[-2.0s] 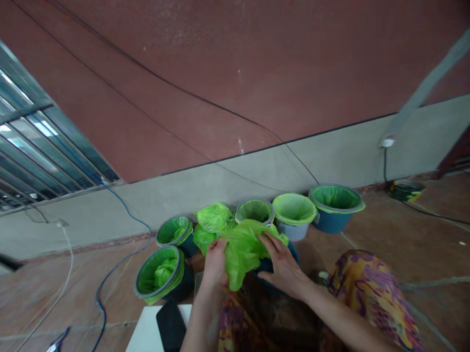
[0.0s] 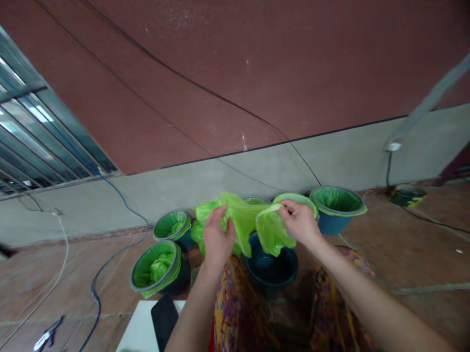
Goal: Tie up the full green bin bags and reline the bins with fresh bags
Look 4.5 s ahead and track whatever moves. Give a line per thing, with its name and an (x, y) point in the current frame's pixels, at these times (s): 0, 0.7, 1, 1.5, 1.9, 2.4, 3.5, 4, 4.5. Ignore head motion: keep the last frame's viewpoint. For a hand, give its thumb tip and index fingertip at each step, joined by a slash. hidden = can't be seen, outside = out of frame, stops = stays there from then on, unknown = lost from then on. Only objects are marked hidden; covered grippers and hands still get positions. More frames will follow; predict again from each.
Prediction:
green bin bag: (248, 223) (285, 241) (281, 229) (282, 244) (284, 231) (274, 226) (286, 243) (284, 221) (277, 238)
left hand: (229, 221)/(228, 206) (245, 226)/(245, 230) (230, 231)/(233, 225) (250, 231)/(253, 219) (225, 232)/(228, 222) (239, 231)/(243, 228) (240, 236)/(242, 228) (226, 228)/(227, 219) (220, 237)/(222, 227)
right hand: (280, 208)/(275, 209) (311, 212)/(300, 210) (333, 218)/(324, 212) (281, 223)/(269, 214) (345, 218)/(335, 204) (307, 232)/(305, 215) (319, 231)/(307, 221) (367, 237)/(355, 227) (357, 288)/(328, 282)

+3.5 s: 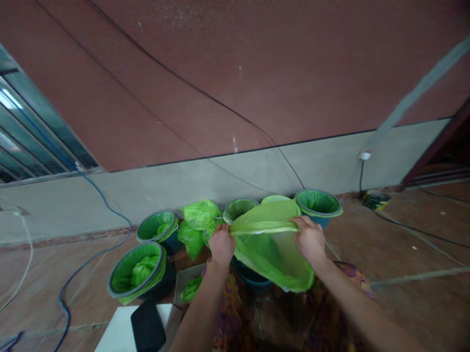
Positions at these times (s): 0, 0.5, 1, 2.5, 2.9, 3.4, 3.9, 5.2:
green bin bag: (270, 242) (269, 222) (263, 238) (233, 284) (223, 302) (203, 321) (211, 311) (230, 274)
left hand: (227, 236)/(229, 228) (213, 228)/(215, 219) (207, 237)/(209, 227) unknown
right hand: (300, 231)/(290, 221) (340, 236)/(330, 226) (330, 281)/(306, 277) outside/(205, 337) (234, 260)/(233, 248) (234, 262)/(238, 256) (252, 240)/(250, 228) (283, 216)/(282, 214)

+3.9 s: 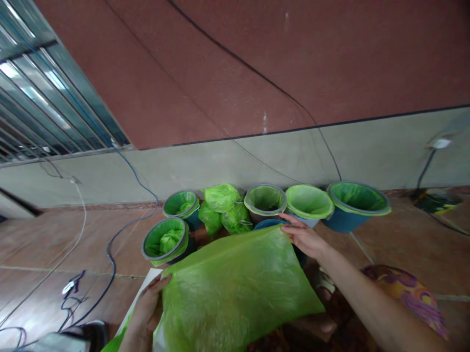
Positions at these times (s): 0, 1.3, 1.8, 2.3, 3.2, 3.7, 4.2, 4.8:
green bin bag: (235, 288) (260, 260) (251, 272) (253, 274) (264, 258) (261, 241) (284, 242) (287, 247)
left hand: (176, 279)/(174, 269) (175, 234)/(170, 239) (206, 255)/(204, 255) (213, 255)/(224, 259) (200, 252)/(199, 247) (217, 219)/(220, 223) (277, 238)/(277, 241) (285, 244)/(284, 244)
right hand: (281, 228)/(278, 215) (328, 206)/(325, 205) unknown

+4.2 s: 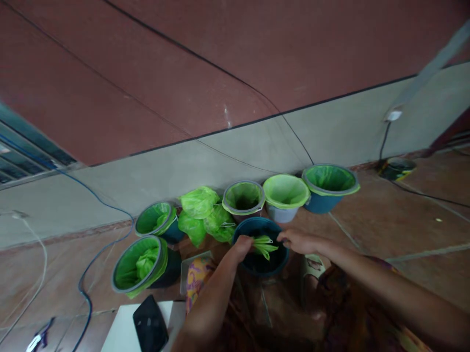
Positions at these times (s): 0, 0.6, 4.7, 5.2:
green bin bag: (263, 245) (269, 247) (266, 255) (266, 250)
left hand: (255, 242)/(255, 246) (266, 245)/(265, 244) (247, 246)/(233, 237) (233, 240)/(234, 237)
right hand: (284, 245)/(275, 244) (275, 237)/(274, 240) (258, 217)/(255, 220) (270, 213)/(270, 219)

